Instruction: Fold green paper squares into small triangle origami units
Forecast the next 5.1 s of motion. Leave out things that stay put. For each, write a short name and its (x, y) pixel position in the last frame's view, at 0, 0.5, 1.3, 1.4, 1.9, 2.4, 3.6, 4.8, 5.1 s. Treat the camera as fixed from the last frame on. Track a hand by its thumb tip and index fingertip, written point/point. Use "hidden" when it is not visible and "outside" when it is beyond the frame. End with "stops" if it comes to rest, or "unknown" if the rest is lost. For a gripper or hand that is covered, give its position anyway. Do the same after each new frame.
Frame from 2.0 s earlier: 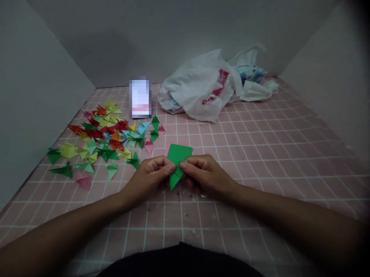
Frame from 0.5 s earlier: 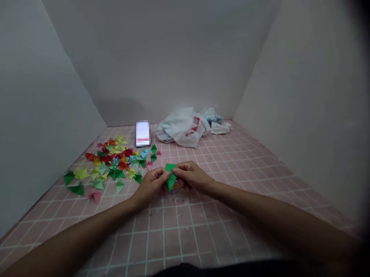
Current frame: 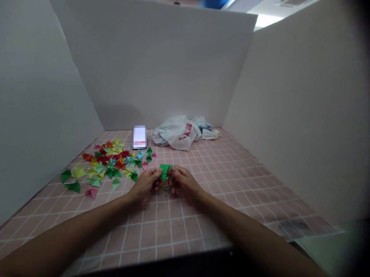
left hand: (167, 170)/(161, 178) (170, 175)/(165, 181) (170, 174)/(165, 181) (170, 175)/(166, 181) (170, 177)/(167, 181) (169, 173)/(166, 177) (169, 173)/(165, 179) (168, 172)/(165, 179) (169, 176)/(166, 177)
right hand: (169, 167)/(169, 177) (170, 174)/(174, 179) (169, 175)/(173, 180) (169, 175)/(173, 179) (175, 166)/(175, 177) (170, 174)/(170, 181) (168, 177)/(168, 184) (170, 174)/(167, 183) (167, 179)/(171, 184)

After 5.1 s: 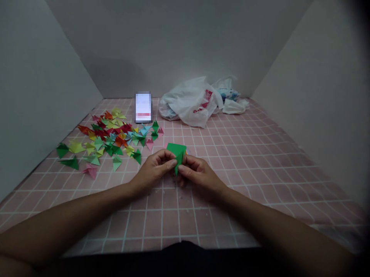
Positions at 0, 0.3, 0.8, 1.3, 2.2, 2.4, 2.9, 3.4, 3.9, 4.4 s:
left hand: (179, 161)/(174, 162) (178, 163)/(176, 165) (179, 162)/(177, 165) (180, 162)/(178, 165) (179, 163)/(176, 168) (179, 162)/(175, 168) (178, 160)/(175, 167) (177, 170)/(173, 172) (180, 166)/(174, 170) (180, 164)/(176, 169)

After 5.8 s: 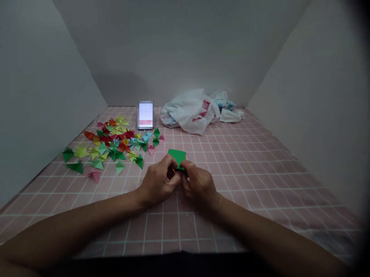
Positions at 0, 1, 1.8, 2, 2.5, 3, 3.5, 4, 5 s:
left hand: (177, 172)/(176, 172) (178, 175)/(178, 181) (180, 166)/(175, 173) (179, 166)/(176, 173) (182, 168)/(174, 174) (181, 165)/(173, 171) (178, 164)/(174, 169) (179, 168)/(175, 168) (179, 169)/(177, 161)
right hand: (183, 173)/(175, 167) (189, 169)/(185, 164) (184, 172)/(177, 167) (186, 172)/(176, 166) (184, 170)/(176, 166) (187, 171)/(178, 161) (181, 169)/(181, 165) (186, 163)/(187, 155) (181, 168)/(182, 170)

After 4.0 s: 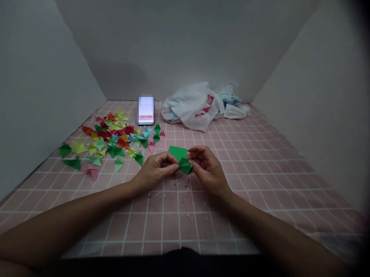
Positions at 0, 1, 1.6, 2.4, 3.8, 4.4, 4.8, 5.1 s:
green folded origami paper: (185, 165) (180, 163) (182, 164) (180, 166) (179, 168) (179, 171) stops
right hand: (188, 161)/(190, 153) (183, 167)/(184, 168) (186, 163)/(185, 169) (186, 164)/(185, 171) (184, 167)/(182, 169) (181, 170)/(184, 173) stops

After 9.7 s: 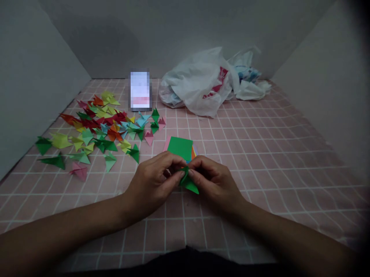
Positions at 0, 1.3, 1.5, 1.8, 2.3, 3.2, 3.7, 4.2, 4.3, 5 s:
left hand: (181, 171)/(187, 168) (181, 170)/(183, 174) (181, 170)/(182, 174) (181, 169)/(183, 175) (181, 171)/(183, 177) (184, 171)/(185, 176) (185, 171)/(187, 174) (183, 171)/(182, 175) (183, 171)/(182, 177) (184, 170)/(186, 178)

